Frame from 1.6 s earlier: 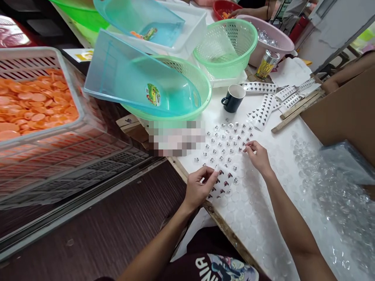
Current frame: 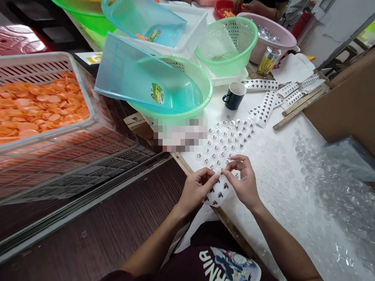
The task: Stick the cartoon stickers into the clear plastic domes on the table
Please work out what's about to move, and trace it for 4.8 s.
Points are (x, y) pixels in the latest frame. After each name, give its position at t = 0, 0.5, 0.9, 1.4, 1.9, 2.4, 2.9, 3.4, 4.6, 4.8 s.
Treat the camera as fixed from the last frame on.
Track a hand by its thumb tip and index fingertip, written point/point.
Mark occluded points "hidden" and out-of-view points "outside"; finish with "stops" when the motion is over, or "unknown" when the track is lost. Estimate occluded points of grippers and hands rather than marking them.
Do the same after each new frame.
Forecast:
white cartoon sticker strip: (219, 191) (216, 188) (216, 188) (217, 188) (217, 188) (216, 187) (211, 200) (211, 206) stops
left hand: (220, 176)/(217, 182) (214, 176)/(210, 183) (214, 176)/(211, 183) (215, 177)/(211, 183) (214, 177)/(211, 183) (212, 175)/(210, 182) (214, 179)/(212, 184) (218, 178)/(216, 184) (220, 182)/(220, 187) (219, 182)/(217, 189)
right hand: (225, 171)/(231, 159) (241, 152)/(247, 144) (240, 153)/(238, 144) (252, 148)/(252, 149) (247, 152)/(246, 154) (248, 150)/(247, 151) (224, 180)/(225, 185) (233, 180)/(232, 182) (229, 177)/(237, 164) (246, 165)/(257, 156)

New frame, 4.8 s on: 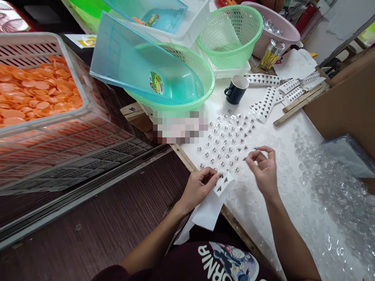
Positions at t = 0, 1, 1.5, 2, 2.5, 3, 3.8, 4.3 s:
white cartoon sticker strip: (214, 199) (215, 190) (217, 187) (217, 186) (221, 196) (220, 225) (219, 213) (220, 204)
left hand: (220, 175)/(218, 182) (220, 176)/(218, 181) (217, 184)/(218, 181) (217, 184)/(217, 180) (220, 179)/(219, 180) (229, 191)/(226, 192) (229, 185)/(226, 189) (229, 181)/(227, 185)
right hand: (248, 159)/(259, 150) (245, 153)/(247, 142) (247, 161)/(247, 163) (244, 162)/(244, 157) (227, 186)/(231, 185) (236, 200)/(236, 206) (249, 190)/(248, 191) (244, 174)/(252, 165)

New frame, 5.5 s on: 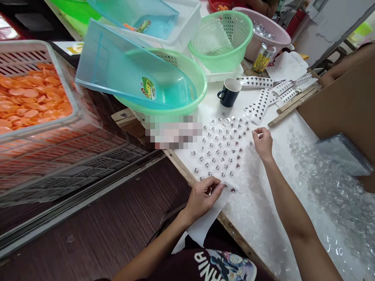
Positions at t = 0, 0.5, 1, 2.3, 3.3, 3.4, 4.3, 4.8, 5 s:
left hand: (222, 185)/(220, 191) (222, 186)/(220, 191) (222, 185)/(221, 191) (221, 184)/(220, 190) (222, 179)/(222, 180) (221, 179)/(221, 182) (220, 180)/(219, 186) stops
right hand: (253, 133)/(254, 133) (251, 137)/(250, 138) (249, 139)/(250, 136) (245, 143)/(242, 143) (231, 180)/(232, 183) (231, 180)/(230, 182) (234, 163)/(238, 154) (256, 128)/(264, 122) (254, 128)/(259, 121)

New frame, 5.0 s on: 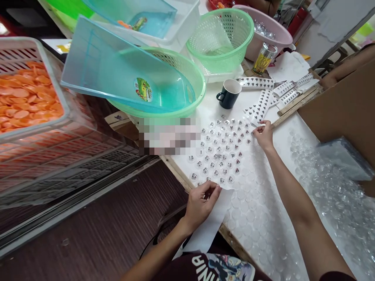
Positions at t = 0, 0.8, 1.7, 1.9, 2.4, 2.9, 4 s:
white cartoon sticker strip: (213, 219) (213, 219) (199, 216) (199, 216) (196, 204) (199, 219) (200, 212)
left hand: (219, 188)/(218, 195) (218, 188)/(217, 195) (200, 181)/(209, 179) (201, 180)/(204, 179) (201, 179)/(196, 182) (204, 177)/(204, 181) (198, 175)/(199, 175)
right hand: (255, 131)/(260, 123) (254, 130)/(258, 121) (219, 155)/(224, 140) (209, 166)/(212, 151) (221, 159)/(228, 148) (211, 170)/(221, 151) (222, 140)/(225, 127)

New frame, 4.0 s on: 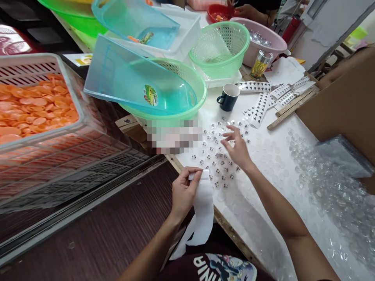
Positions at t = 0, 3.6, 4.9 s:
white cartoon sticker strip: hidden (314, 203) (221, 212)
left hand: (200, 172)/(202, 173) (292, 202)/(324, 217) (233, 189)/(223, 196)
right hand: (222, 139)/(225, 128) (324, 222)/(293, 189) (240, 191)/(238, 185)

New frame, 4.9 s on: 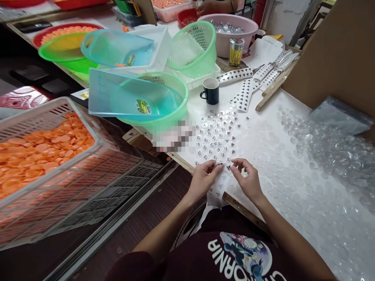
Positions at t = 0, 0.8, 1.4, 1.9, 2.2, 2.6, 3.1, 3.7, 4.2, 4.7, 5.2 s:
white cartoon sticker strip: (218, 187) (223, 180) (222, 180) (222, 180) (222, 180) (222, 181) (221, 180) (206, 187) (208, 182) (209, 185) (210, 191)
left hand: (224, 166)/(218, 174) (228, 163)/(225, 172) (223, 164)/(221, 173) (222, 165)/(219, 174) (222, 165)/(220, 174) (223, 165)/(221, 174) (222, 164)/(221, 172) (216, 166)/(217, 162) (212, 161)/(212, 164) (212, 160)/(210, 168) (214, 162)/(213, 169)
right hand: (232, 167)/(231, 163) (232, 156)/(237, 146) (251, 120)/(257, 113) (250, 123)/(251, 113) (250, 122)/(250, 112) (251, 123)/(253, 126) (248, 128)/(249, 125) (210, 168)/(207, 161) (214, 163)/(218, 167) (220, 153)/(221, 151) (224, 144)/(230, 135)

